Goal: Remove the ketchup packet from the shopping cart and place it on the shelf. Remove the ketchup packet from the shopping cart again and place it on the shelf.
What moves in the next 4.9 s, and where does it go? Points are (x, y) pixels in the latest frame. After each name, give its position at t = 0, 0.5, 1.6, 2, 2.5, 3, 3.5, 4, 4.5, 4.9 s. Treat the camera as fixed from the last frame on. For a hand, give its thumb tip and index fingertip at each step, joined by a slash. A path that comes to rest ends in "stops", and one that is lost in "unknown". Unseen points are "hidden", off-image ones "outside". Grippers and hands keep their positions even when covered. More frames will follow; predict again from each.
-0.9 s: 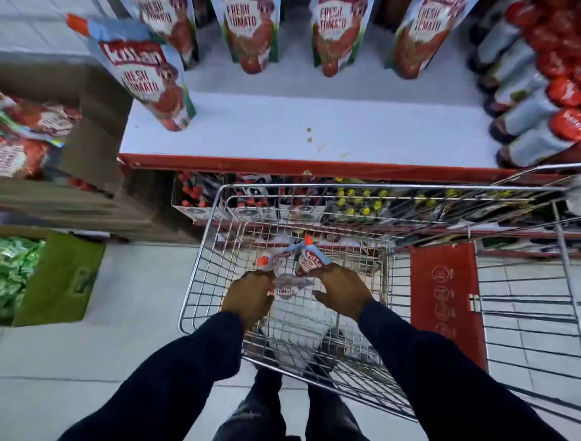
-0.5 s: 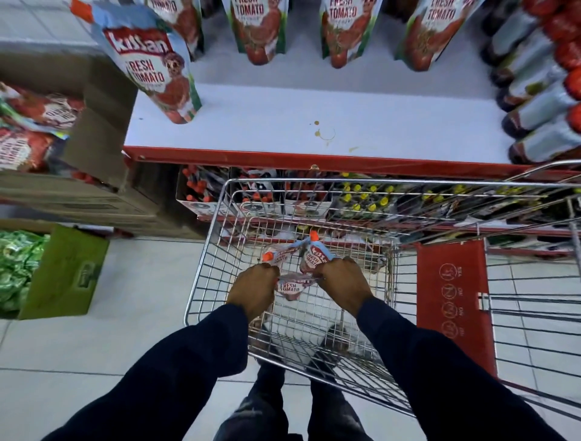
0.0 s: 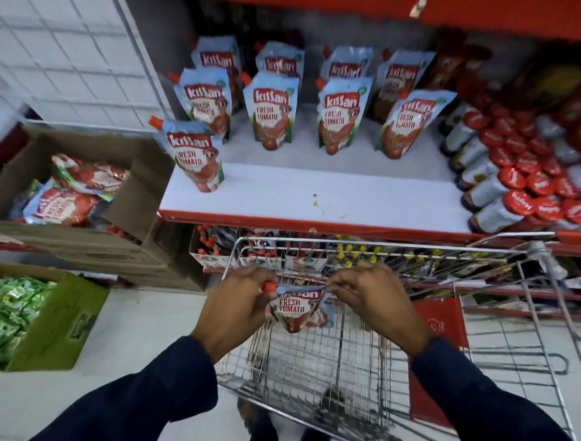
Kissan tomato ketchup pouch: (295, 307) (269, 178) (260, 158) stops
Kissan tomato ketchup pouch: (280, 306) (280, 306) (280, 306) (280, 306) (283, 303) (281, 297) (315, 227) (349, 162) stops
left hand: (275, 291)/(279, 282) (234, 153)/(241, 142) (262, 173)/(261, 119) (275, 306)/(279, 269) (273, 314)/(276, 299) (260, 299)/(268, 288) (287, 205)/(295, 192) (322, 138)/(331, 133) (321, 140)/(331, 133) (340, 210)/(341, 158)
right hand: (327, 290)/(325, 283) (305, 142)/(305, 144) (295, 178)/(306, 134) (316, 292)/(313, 262) (312, 309)/(306, 303) (304, 278)/(301, 279) (351, 199)/(349, 197) (385, 135)/(386, 137) (382, 139)/(380, 139) (367, 210)/(386, 161)

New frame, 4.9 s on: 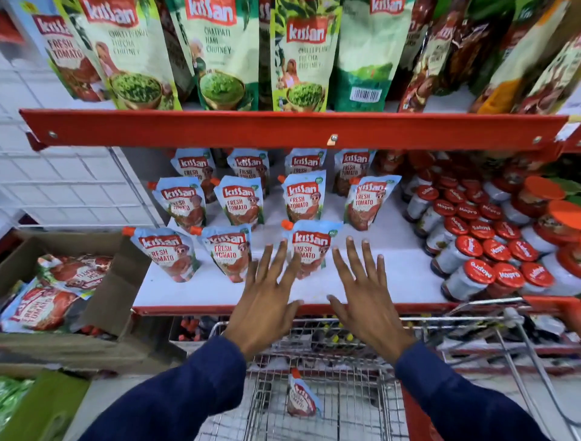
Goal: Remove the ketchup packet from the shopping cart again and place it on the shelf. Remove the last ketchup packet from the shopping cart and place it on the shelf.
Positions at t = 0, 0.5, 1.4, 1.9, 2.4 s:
Kissan tomato ketchup pouch: (301, 397) (301, 397) (324, 385) (386, 292) (390, 253)
left hand: (301, 298)/(295, 249) (275, 389)/(294, 360) (299, 371)/(307, 357) (364, 270)/(363, 264) (367, 235)/(369, 230)
right hand: (330, 294)/(339, 247) (312, 413)/(326, 378) (356, 374)/(352, 369) (426, 266)/(421, 264) (421, 229)/(419, 231)

